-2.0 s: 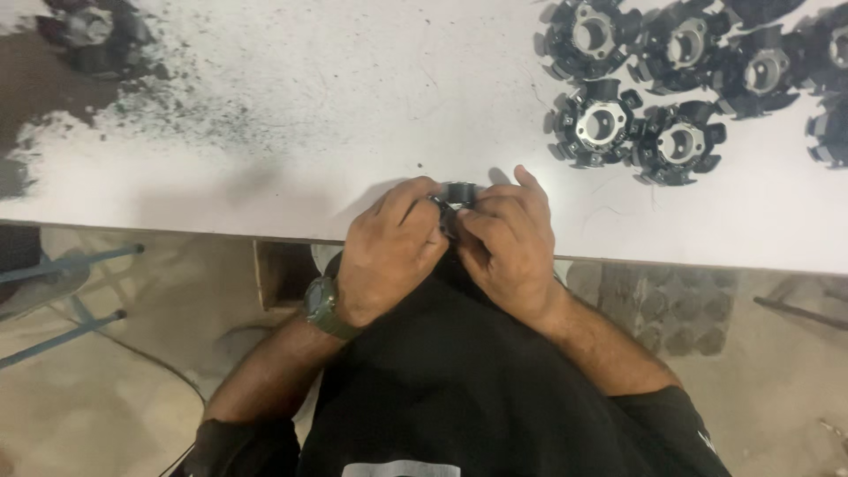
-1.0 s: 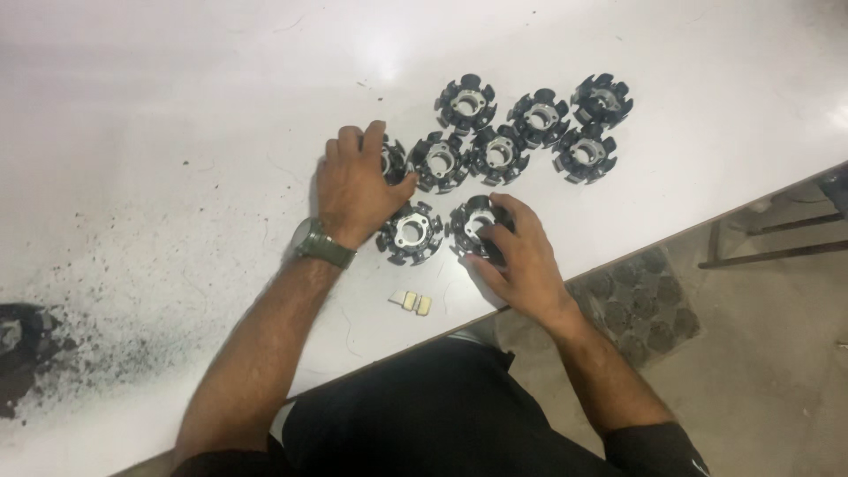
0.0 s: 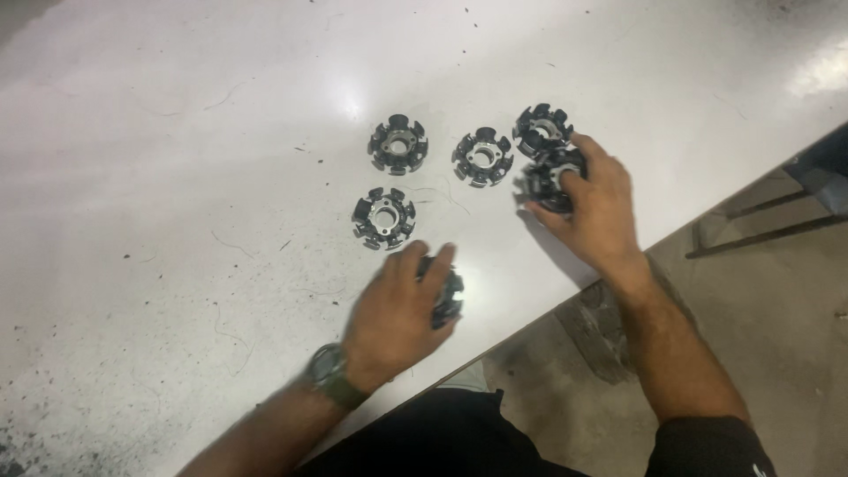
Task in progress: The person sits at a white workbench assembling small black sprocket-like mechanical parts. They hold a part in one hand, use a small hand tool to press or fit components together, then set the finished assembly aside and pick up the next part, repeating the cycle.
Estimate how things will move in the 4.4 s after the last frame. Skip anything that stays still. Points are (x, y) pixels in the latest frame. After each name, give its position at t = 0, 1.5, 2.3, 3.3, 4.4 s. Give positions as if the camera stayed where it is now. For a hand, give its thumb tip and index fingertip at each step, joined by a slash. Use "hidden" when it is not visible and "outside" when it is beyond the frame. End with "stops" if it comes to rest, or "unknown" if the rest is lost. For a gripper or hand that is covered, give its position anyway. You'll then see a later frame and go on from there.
small blade with taped grip: (372, 369) (372, 369) hidden outside (297, 376)
black sprocket-like stator: (432, 290) (661, 94) (661, 94) hidden hidden
black sprocket-like stator: (562, 179) (646, 180) (609, 124) stops
black sprocket-like stator: (384, 217) (539, 137) (569, 76) stops
black sprocket-like stator: (551, 186) (634, 190) (628, 115) hidden hidden
black sprocket-like stator: (398, 144) (542, 146) (580, 72) hidden hidden
black sprocket-like stator: (546, 191) (626, 198) (619, 125) hidden hidden
left hand: (455, 322)/(449, 246) (546, 176)/(547, 105) (377, 371)/(372, 361) outside (165, 411)/(141, 379)
right hand: (528, 209)/(562, 189) (604, 216)/(652, 184) (491, 185)/(519, 137) outside/(266, 456) (334, 373)/(319, 356)

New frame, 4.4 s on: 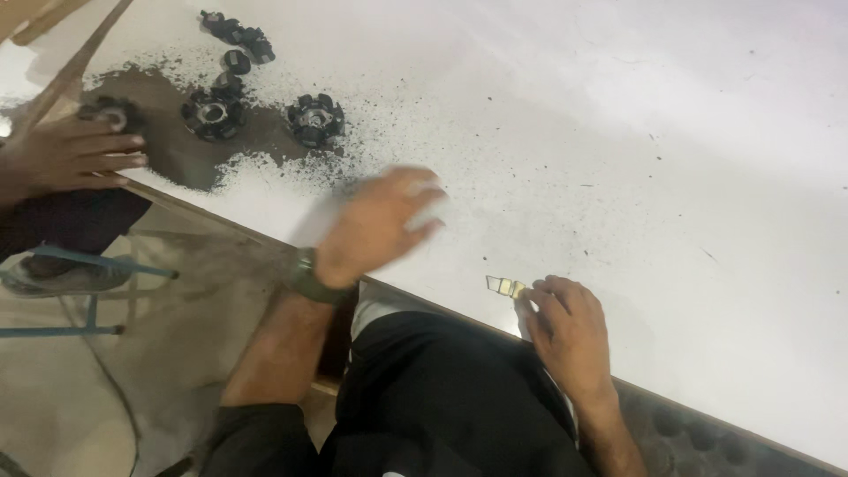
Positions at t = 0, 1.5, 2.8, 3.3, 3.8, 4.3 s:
small blade with taped grip: (507, 288) (576, 296) (539, 319) (544, 317) (529, 338) (530, 331)
black sprocket-like stator: (315, 122) (315, 122) (502, 307) (514, 306) (504, 309) (507, 308)
black sprocket-like stator: (111, 121) (376, 186) (418, 190) stops
left hand: (437, 225)/(440, 195) (377, 218)/(381, 162) (489, 304)/(479, 296) (515, 313)/(526, 290) (505, 310)/(507, 295) (512, 312)/(511, 302)
right hand: (526, 311)/(531, 291) (582, 305)/(592, 294) (534, 311)/(546, 300) (540, 314)/(556, 302) (524, 328)/(535, 316) (526, 323)/(532, 311)

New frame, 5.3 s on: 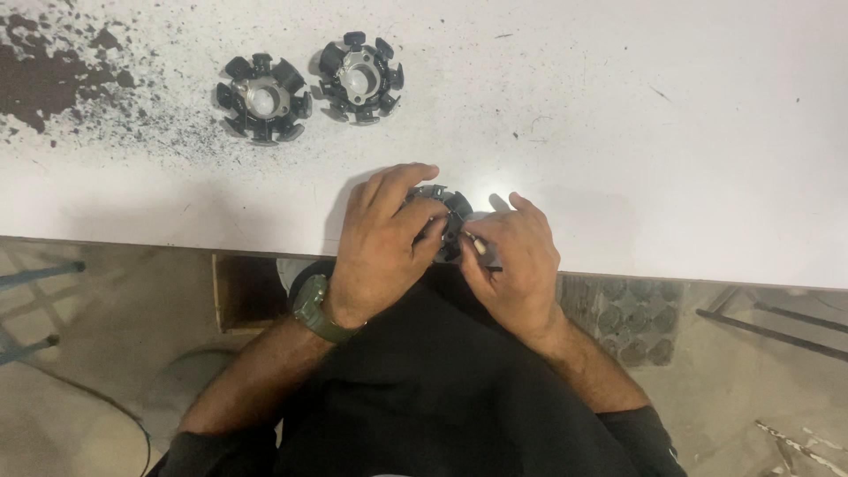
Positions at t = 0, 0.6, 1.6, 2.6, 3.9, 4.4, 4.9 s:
small blade with taped grip: (476, 244) (472, 242) (467, 239) hidden hidden (625, 149) (472, 223)
black sprocket-like stator: (437, 223) (438, 224) (439, 223) (441, 229) (451, 227) (605, 144) (609, 149)
black sprocket-like stator: (358, 78) (358, 78) (358, 78) (358, 78) (358, 78) (389, 104) (427, 229)
left hand: (440, 225)/(438, 213) (446, 224)/(442, 211) (439, 225)/(430, 221) (430, 226)/(437, 207) (413, 228)/(408, 213) (422, 150)/(398, 43) (427, 250)/(417, 213)
right hand: (463, 238)/(470, 224) (460, 238)/(469, 224) (461, 234)/(464, 226) (461, 219)/(468, 210) (474, 225)/(477, 218) (620, 154)/(637, 145) (468, 224)/(481, 212)

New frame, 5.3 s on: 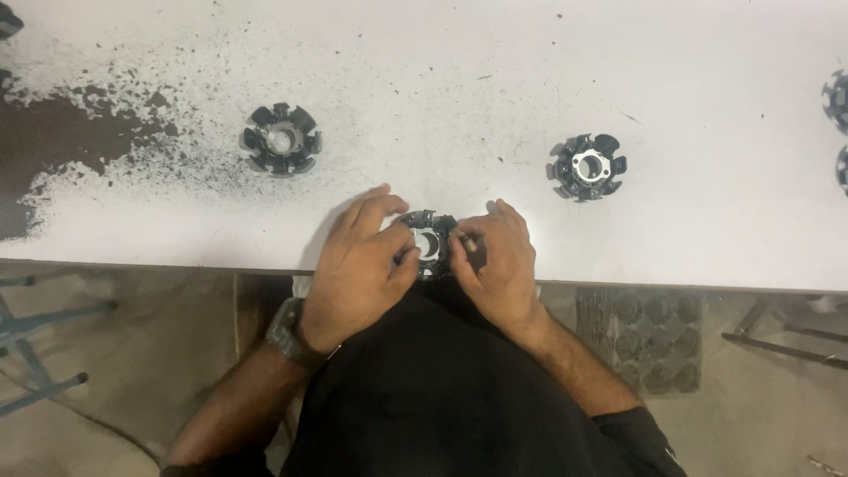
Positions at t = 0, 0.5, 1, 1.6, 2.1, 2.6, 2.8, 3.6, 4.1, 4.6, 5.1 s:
small blade with taped grip: (468, 242) (468, 250) (464, 264) (465, 261) (462, 258) (471, 247) (468, 242) (462, 257) (458, 265) (462, 272) (478, 254)
black sprocket-like stator: (424, 245) (428, 244) (425, 244) (430, 242) (432, 241) (427, 242) (426, 245) (430, 251) (432, 257) (436, 258) (449, 247)
left hand: (410, 255)/(403, 253) (433, 253)/(430, 226) (423, 247)/(420, 234) (428, 243)/(422, 239) (427, 241)/(424, 235) (426, 245)/(412, 227) (421, 237)/(415, 224) (423, 241)/(423, 227) (421, 249)/(421, 233) (423, 258)/(419, 237) (428, 255)/(422, 238)
right hand: (454, 239)/(463, 227) (457, 248)/(467, 233) (452, 259)/(455, 245) (453, 257)/(459, 244) (452, 250)/(453, 241) (461, 240)/(467, 229) (456, 237)/(462, 227) (452, 241)/(457, 226) (446, 264)/(450, 253) (451, 265)/(454, 258) (472, 252)/(470, 240)

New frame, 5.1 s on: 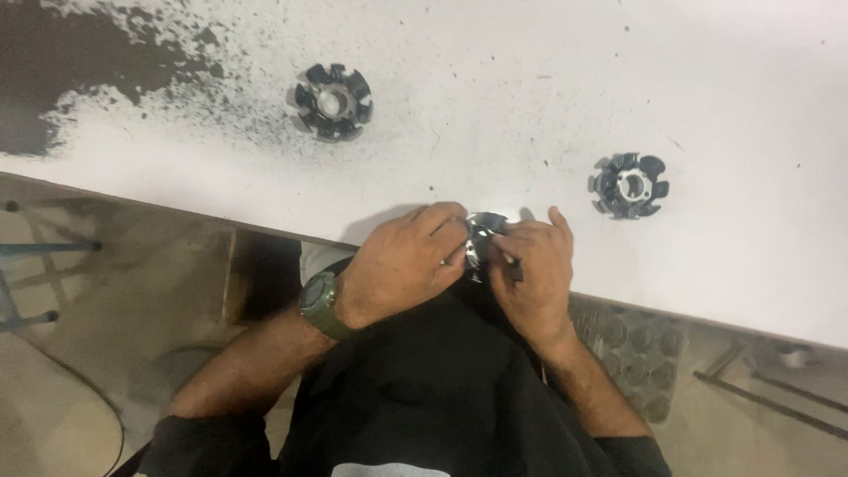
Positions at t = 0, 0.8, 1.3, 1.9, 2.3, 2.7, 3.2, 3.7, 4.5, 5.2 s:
small blade with taped grip: (506, 256) (511, 240) (502, 241) (497, 251) (494, 250) (500, 253) (496, 254) (505, 241) (495, 254) (482, 259)
black sprocket-like stator: (478, 244) (617, 204) stops
black sprocket-like stator: (331, 102) (466, 236) (459, 233) (463, 233) stops
left hand: (459, 248)/(456, 230) (488, 268)/(459, 225) (408, 264)/(400, 236) (465, 235)/(466, 217) (468, 242)/(468, 228) (462, 234)/(461, 227) (463, 234)/(466, 229) (456, 227)/(456, 204) (454, 225)/(454, 215) (445, 243)/(445, 231)
right hand: (498, 253)/(503, 241) (506, 244)/(519, 230) (492, 239)/(502, 228) (486, 250)/(496, 240) (486, 247)/(494, 233) (489, 250)/(499, 236) (486, 248)/(490, 237) (495, 235)/(503, 226) (480, 249)/(490, 238) (468, 254)/(479, 244)

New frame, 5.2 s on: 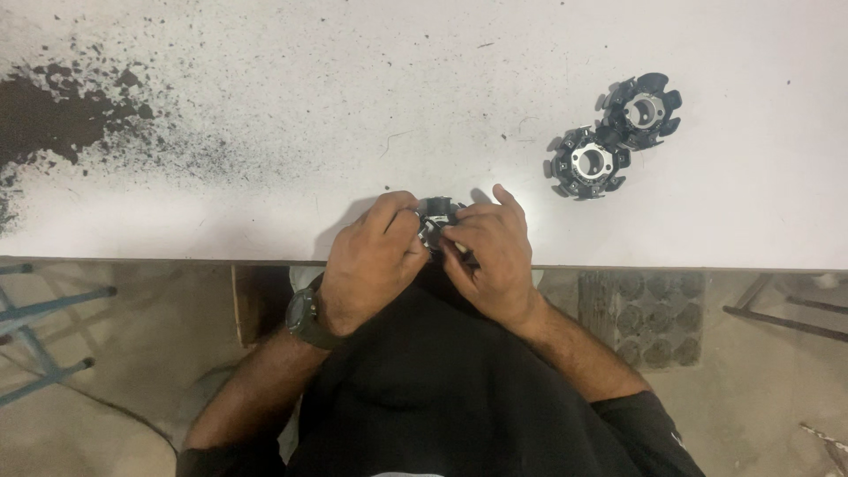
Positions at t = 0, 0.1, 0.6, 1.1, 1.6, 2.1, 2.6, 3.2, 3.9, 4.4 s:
small blade with taped grip: (457, 245) (458, 246) (568, 231) (689, 214) (684, 228) (697, 231) (733, 211) (595, 186) (574, 174) (559, 166)
black sprocket-like stator: (639, 111) (639, 111) (639, 111) (639, 111) (639, 111) (785, 105) hidden hidden hidden hidden
black sprocket-like stator: (587, 162) (587, 162) (587, 162) (587, 162) (572, 184) (789, 98) hidden hidden hidden hidden
black sprocket-like stator: (436, 228) (437, 227) (435, 225) (468, 222) (566, 173) (785, 89) hidden hidden hidden hidden
left hand: (416, 236)/(413, 224) (416, 235)/(413, 223) (413, 231)/(412, 223) (499, 261)/(494, 177) (576, 216)/(591, 132) (760, 149)/outside (434, 286)/(450, 218) (306, 230)/(281, 171) (324, 229)/(315, 203) (319, 223)/(298, 163)
right hand: (443, 242)/(449, 231) (444, 241)/(449, 231) (443, 241)/(443, 230) (674, 218)/(699, 216) (678, 230)/(707, 229) (689, 236)/(715, 238) (725, 233)/(737, 227) (572, 197)/(575, 177) (541, 176)/(543, 159) (521, 176)/(523, 156)

